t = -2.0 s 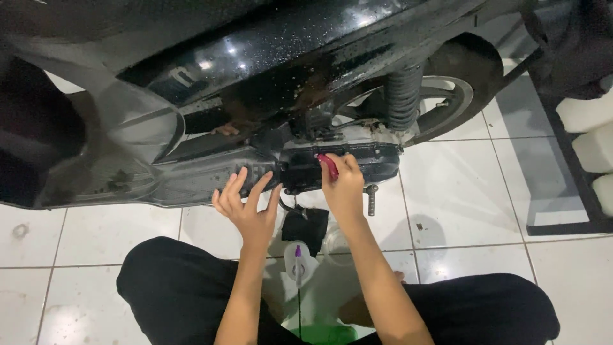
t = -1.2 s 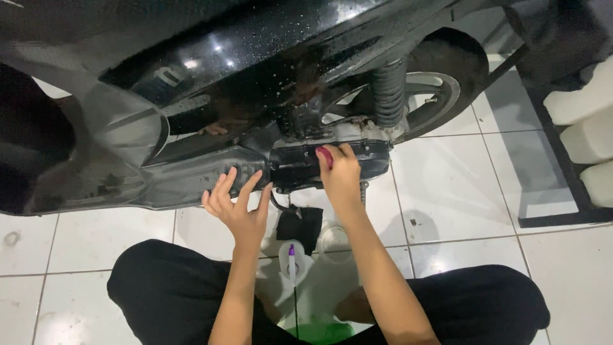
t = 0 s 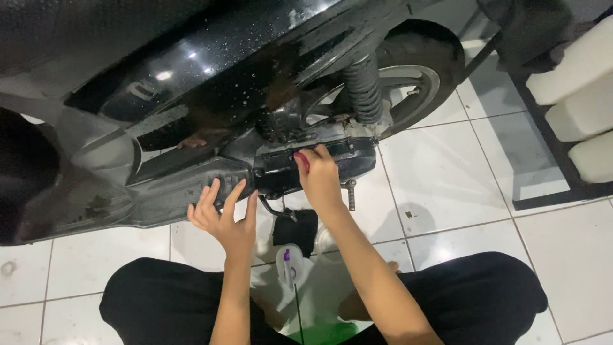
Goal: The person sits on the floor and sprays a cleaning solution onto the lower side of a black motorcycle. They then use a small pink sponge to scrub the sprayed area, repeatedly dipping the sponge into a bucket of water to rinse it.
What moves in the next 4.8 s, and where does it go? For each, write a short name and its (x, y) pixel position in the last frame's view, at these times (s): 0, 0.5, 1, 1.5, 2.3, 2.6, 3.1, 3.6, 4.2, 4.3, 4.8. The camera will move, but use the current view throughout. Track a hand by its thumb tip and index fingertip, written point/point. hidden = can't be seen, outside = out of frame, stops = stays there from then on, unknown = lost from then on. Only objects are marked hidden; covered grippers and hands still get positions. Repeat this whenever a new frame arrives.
small pink sponge: (303, 161) (309, 162) (310, 160) (306, 164) (317, 167) (317, 167) (327, 164) (334, 164) (343, 161) (344, 158) (336, 155)
right hand: (295, 157)/(299, 155) (302, 160)/(307, 157) (302, 157)/(308, 154) (301, 160)/(304, 149) (311, 167)/(316, 159) (311, 167)/(314, 163) (323, 162)/(326, 158) (327, 164)/(335, 159) (333, 159)/(339, 155) (335, 156)/(341, 151) (331, 154)/(335, 149)

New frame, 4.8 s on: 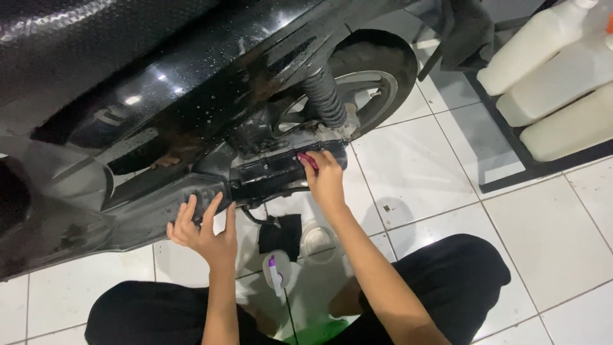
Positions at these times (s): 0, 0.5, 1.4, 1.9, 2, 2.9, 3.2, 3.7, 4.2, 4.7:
small pink sponge: (308, 160) (308, 165) (313, 158) (312, 155) (305, 158) (311, 158) (305, 157) (315, 155) (315, 161) (328, 162)
right hand: (303, 159)/(306, 155) (303, 165)/(305, 159) (309, 158)/(308, 152) (311, 156)/(312, 150) (304, 159)/(306, 154) (309, 161)/(310, 153) (304, 161)/(304, 153) (314, 156)/(314, 152) (313, 163)/(314, 155) (324, 162)/(327, 154)

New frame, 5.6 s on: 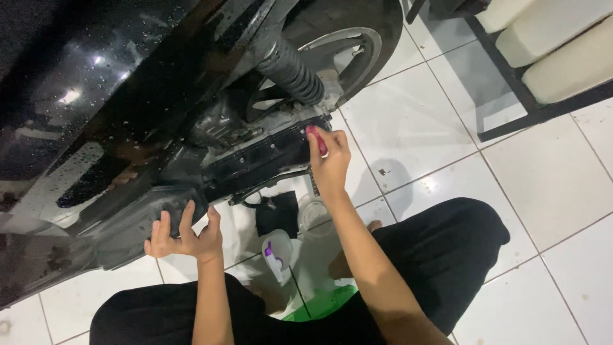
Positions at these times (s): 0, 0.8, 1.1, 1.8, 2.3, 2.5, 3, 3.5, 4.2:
small pink sponge: (317, 139) (322, 134) (320, 134) (320, 135) (326, 133) (328, 132) (324, 138) (322, 144) (325, 147)
right hand: (310, 134)/(314, 127) (316, 132)/(320, 126) (315, 131)/(319, 126) (315, 129)/(321, 127) (319, 128)/(324, 125) (322, 128)/(327, 126) (317, 134)/(323, 131) (314, 139)/(320, 135) (315, 142)/(321, 138)

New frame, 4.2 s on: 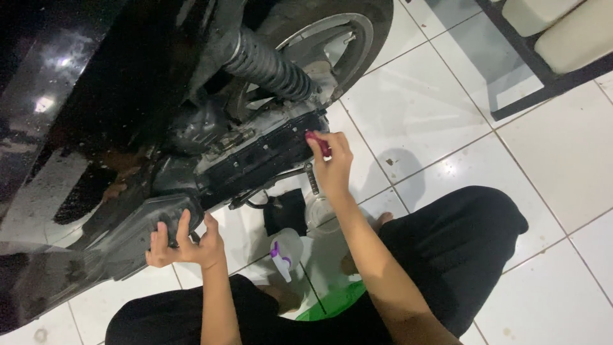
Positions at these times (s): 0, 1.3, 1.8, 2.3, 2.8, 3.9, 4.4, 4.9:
small pink sponge: (319, 144) (307, 150) (295, 157) (297, 155) (279, 162) (267, 165) (270, 169) (262, 173)
right hand: (308, 139)/(314, 135) (295, 149)/(296, 141) (289, 156)/(288, 148) (289, 154)/(287, 147) (274, 162)/(273, 155) (266, 166)/(263, 158) (265, 172)/(264, 160) (259, 173)/(255, 157)

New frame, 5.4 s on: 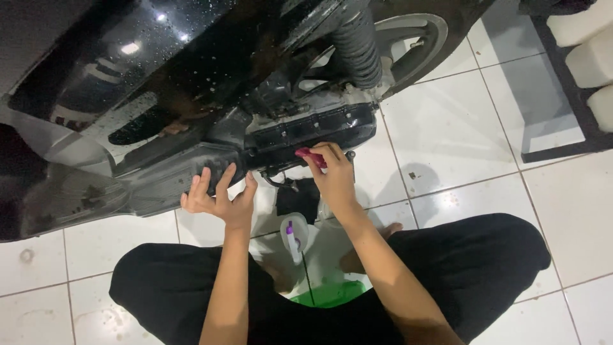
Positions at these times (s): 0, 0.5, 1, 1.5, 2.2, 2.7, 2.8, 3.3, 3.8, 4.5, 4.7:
small pink sponge: (310, 157) (323, 205) (338, 206) (337, 205) (336, 205) (335, 206) (336, 206) (332, 210) (335, 206) (325, 199) (319, 186)
right hand: (304, 159)/(310, 153) (319, 204)/(322, 199) (337, 205)/(337, 201) (336, 207)/(337, 199) (333, 203)/(335, 199) (327, 210)/(334, 200) (330, 211)/(337, 199) (331, 214)/(332, 203) (336, 202)/(337, 198) (320, 203)/(326, 191) (310, 191)/(320, 174)

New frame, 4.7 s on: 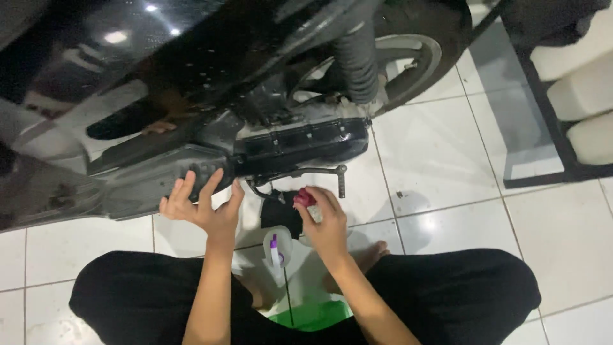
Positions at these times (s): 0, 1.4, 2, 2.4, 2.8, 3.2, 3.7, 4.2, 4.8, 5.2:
small pink sponge: (305, 198) (279, 168) (274, 167) (264, 169) (260, 170) (256, 172) (259, 174) (273, 166) (269, 160) (281, 159)
left hand: (235, 177)/(222, 174) (222, 180)/(224, 172) (224, 180)/(221, 174) (228, 181)/(221, 174) (217, 186)/(211, 179) (219, 185)/(215, 181) stops
right hand: (294, 203)/(306, 186) (267, 168)/(278, 154) (263, 171)/(271, 157) (257, 173)/(262, 161) (255, 174)/(258, 161) (251, 176)/(255, 165) (252, 176)/(257, 163) (264, 168)/(273, 156) (261, 163)/(270, 151) (272, 160)/(282, 150)

